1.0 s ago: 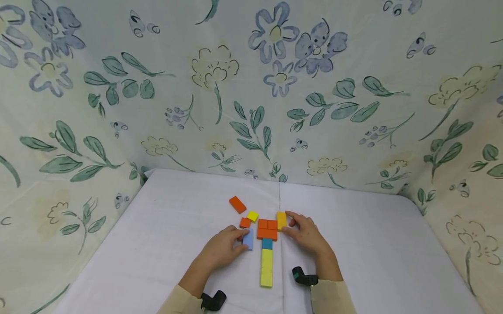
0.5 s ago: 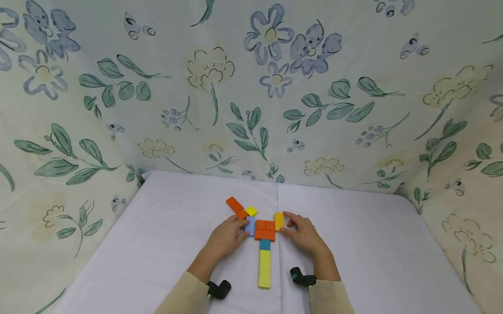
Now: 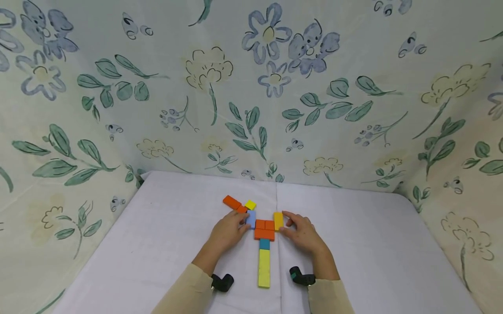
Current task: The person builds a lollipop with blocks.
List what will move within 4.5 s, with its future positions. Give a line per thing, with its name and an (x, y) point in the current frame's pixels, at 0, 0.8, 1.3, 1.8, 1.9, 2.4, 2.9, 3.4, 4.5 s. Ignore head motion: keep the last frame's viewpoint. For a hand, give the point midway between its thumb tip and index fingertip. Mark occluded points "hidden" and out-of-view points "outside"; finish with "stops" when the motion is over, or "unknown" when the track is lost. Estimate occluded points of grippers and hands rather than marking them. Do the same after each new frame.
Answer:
small orange square block: (242, 210) (242, 210) (241, 211) (242, 212) (242, 212) (244, 208) (266, 215) (269, 216) (270, 216)
left hand: (254, 222) (255, 224) (248, 216) (246, 213) (245, 213) (248, 210) (269, 214) (270, 215) (252, 203)

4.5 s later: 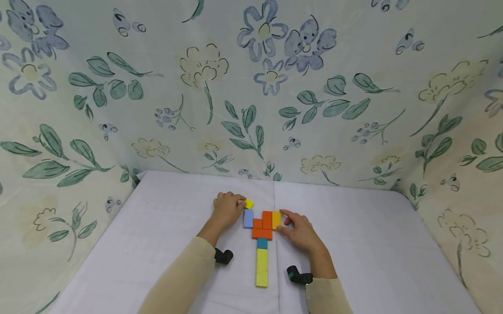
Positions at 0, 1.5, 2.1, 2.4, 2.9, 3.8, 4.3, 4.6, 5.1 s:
small yellow square block: (248, 204) (258, 210) (258, 214) stops
orange rectangular block: (227, 202) (227, 202) (227, 202) (227, 202) (227, 202) (227, 203) (230, 205) (233, 205) (247, 203)
left hand: (249, 203) (260, 212) (258, 212) (252, 210) (253, 212) (226, 200) (228, 205) (231, 206) (245, 205)

